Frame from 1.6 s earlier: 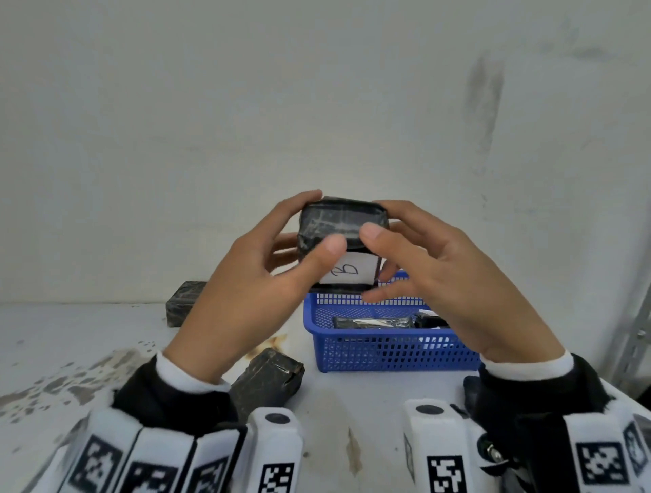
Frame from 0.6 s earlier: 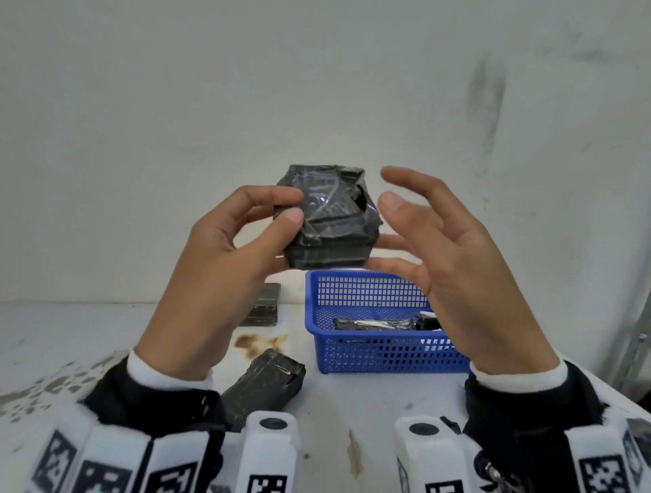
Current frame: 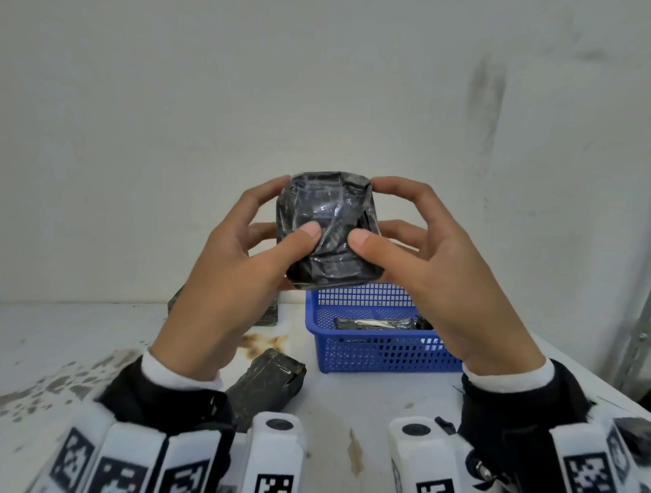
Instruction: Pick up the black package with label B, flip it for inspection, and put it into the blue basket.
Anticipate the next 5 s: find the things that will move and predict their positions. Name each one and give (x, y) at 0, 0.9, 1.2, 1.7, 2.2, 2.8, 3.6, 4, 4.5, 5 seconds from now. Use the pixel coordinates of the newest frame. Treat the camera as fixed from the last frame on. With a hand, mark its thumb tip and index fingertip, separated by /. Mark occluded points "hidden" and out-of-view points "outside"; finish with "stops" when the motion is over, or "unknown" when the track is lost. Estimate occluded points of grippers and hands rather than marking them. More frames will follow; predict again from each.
small black package with label B: (329, 230) (338, 269) (338, 259) (344, 236) (352, 236) (345, 232) (343, 265) (339, 269) (397, 271) (414, 284)
left hand: (321, 229)/(304, 169) (336, 230)/(327, 212) (341, 224)/(310, 194) (323, 220)/(322, 207) (316, 204)/(320, 227) (329, 235)/(319, 185) (332, 214)/(332, 211) (320, 208)/(320, 222) (349, 249)/(351, 245) (317, 286)/(302, 278)
right hand: (345, 235)/(362, 184) (349, 229)/(350, 216) (351, 238)/(358, 193) (358, 231)/(357, 205) (360, 222)/(365, 216) (350, 248)/(382, 156) (353, 235)/(350, 210) (347, 228)/(344, 213) (413, 244)/(412, 217) (425, 270)/(423, 265)

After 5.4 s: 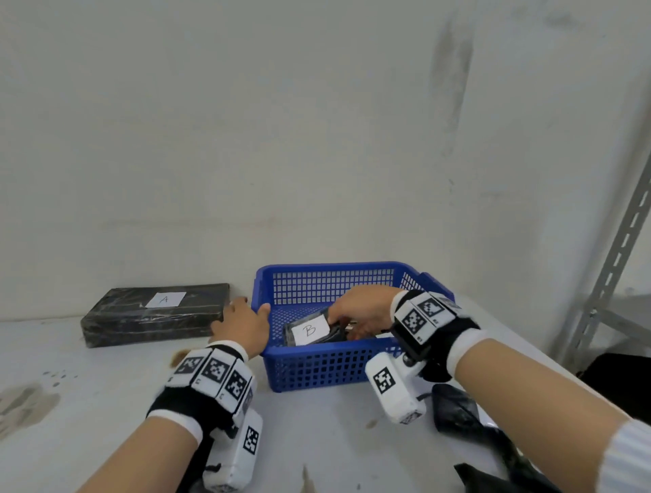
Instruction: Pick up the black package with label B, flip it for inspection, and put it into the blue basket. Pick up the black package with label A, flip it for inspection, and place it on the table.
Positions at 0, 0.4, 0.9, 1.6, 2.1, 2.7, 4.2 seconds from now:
small black package with label B: (313, 329) (303, 336) stops
square black package with label A: (488, 483) (488, 483) (488, 483) outside outside (270, 251) (254, 213)
left hand: (265, 304)/(240, 303) (264, 304)/(248, 306) (270, 301)/(234, 280) (299, 392)/(295, 403) (306, 389)/(300, 399) (220, 267)/(214, 233) (216, 288)/(161, 142)
right hand: (335, 322)/(332, 323) (322, 339)/(320, 329) (353, 309)/(356, 311) outside/(510, 477) outside/(456, 428) (306, 285)/(338, 137) (254, 301)/(321, 121)

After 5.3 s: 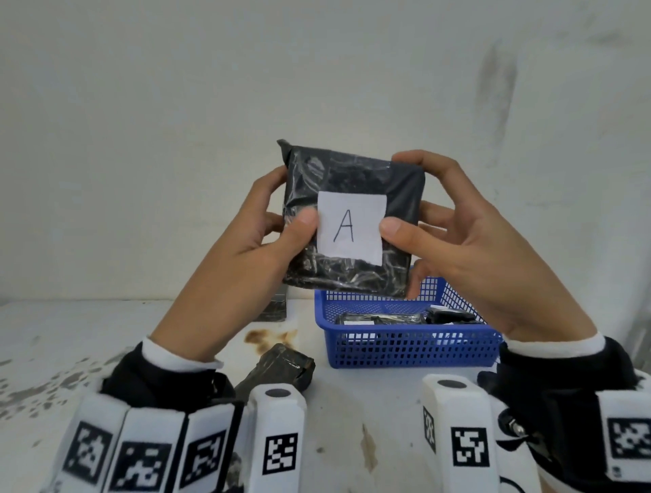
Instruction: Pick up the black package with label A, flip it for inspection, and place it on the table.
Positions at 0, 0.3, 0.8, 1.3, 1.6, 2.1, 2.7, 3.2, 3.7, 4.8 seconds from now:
square black package with label A: (352, 222) (347, 233) (338, 251) (342, 257) (336, 239) (355, 215) (373, 215) (383, 209) (375, 200) (369, 199)
left hand: (317, 212)/(309, 157) (344, 214)/(307, 170) (316, 204)/(297, 192) (305, 183)/(310, 199) (314, 165)/(305, 183) (311, 164)/(327, 168) (336, 168)/(341, 174) (374, 181)/(359, 186) (355, 221)/(323, 183) (329, 186)/(340, 187)
right hand: (384, 219)/(392, 157) (364, 234)/(380, 152) (361, 222)/(362, 180) (374, 204)/(363, 191) (369, 205)/(364, 167) (409, 181)/(389, 203) (410, 183)/(399, 196) (398, 191)/(403, 195) (411, 199)/(417, 143) (408, 199)/(421, 146)

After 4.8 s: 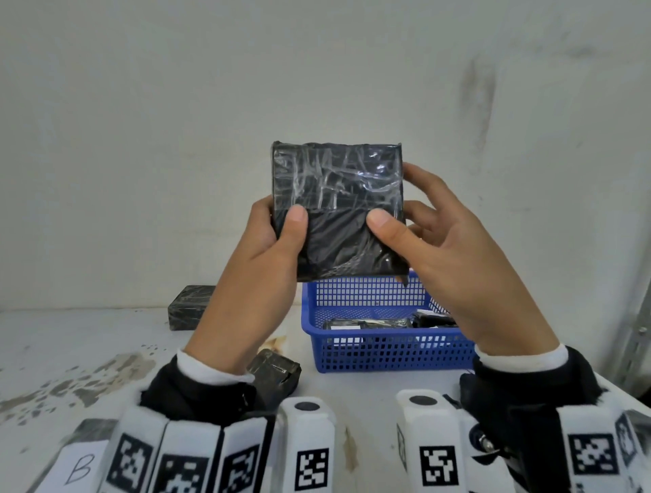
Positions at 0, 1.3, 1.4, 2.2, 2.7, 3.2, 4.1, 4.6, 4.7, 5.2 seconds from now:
square black package with label A: (339, 209) (336, 242) (335, 243) (333, 224) (339, 219) (344, 196) (340, 200) (333, 223) (339, 227) (330, 246)
left hand: (299, 198)/(313, 198) (302, 183)/(309, 195) (296, 179)/(308, 196) (290, 182)/(308, 198) (341, 199)/(316, 191) (324, 223)/(284, 183) (316, 210)/(310, 190) (308, 200)/(306, 204) (322, 206)/(314, 204) (304, 186)/(306, 216)
right hand: (372, 209)/(388, 159) (367, 195)/(368, 188) (374, 191)/(369, 187) (371, 197)/(360, 208) (347, 211)/(362, 203) (368, 225)/(411, 129) (357, 218)/(389, 154) (362, 216)/(388, 153) (356, 218)/(389, 143) (360, 207)/(367, 184)

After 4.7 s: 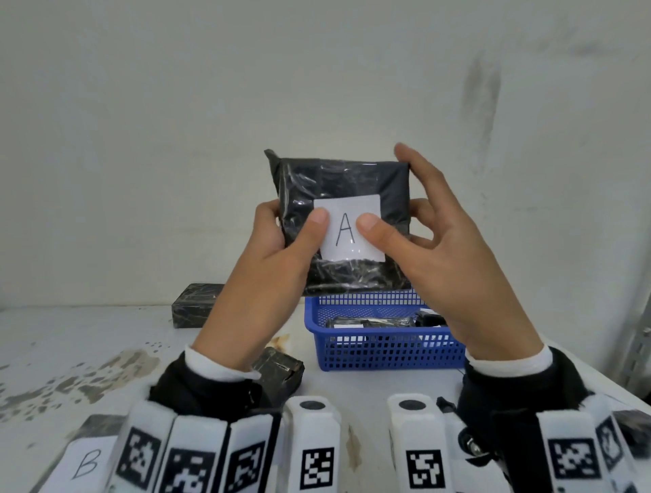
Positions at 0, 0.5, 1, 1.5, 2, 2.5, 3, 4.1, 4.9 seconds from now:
square black package with label A: (344, 226) (335, 244) (369, 233) (344, 255) (349, 232) (354, 226) (349, 232) (347, 221) (349, 241)
left hand: (327, 204)/(319, 203) (310, 184)/(311, 214) (350, 224)/(322, 229) (334, 244)/(332, 211) (310, 191)/(324, 193) (338, 214)/(319, 199) (320, 207)/(310, 206) (306, 202)/(320, 188) (328, 195)/(321, 200)
right hand: (361, 216)/(395, 141) (365, 205)/(373, 183) (402, 210)/(414, 192) (398, 212)/(379, 198) (372, 215)/(367, 218) (364, 225)/(359, 214) (372, 218)/(361, 193) (379, 207)/(394, 164) (383, 198)/(382, 183)

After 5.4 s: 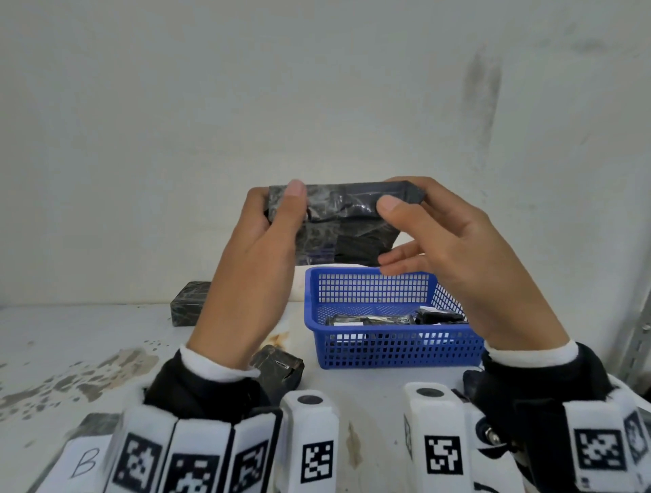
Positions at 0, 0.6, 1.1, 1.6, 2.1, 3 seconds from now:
square black package with label A: (341, 222) (345, 223) (341, 219) (340, 199) (346, 202) (344, 237)
left hand: (300, 175)/(309, 197) (344, 193)/(318, 202) (327, 198)/(304, 186) (321, 219)/(305, 174) (325, 209)/(303, 164) (320, 197)/(317, 213)
right hand: (380, 201)/(367, 197) (370, 207)/(361, 201) (375, 204)/(374, 163) (364, 218)/(401, 152) (357, 221)/(396, 144) (367, 206)/(370, 186)

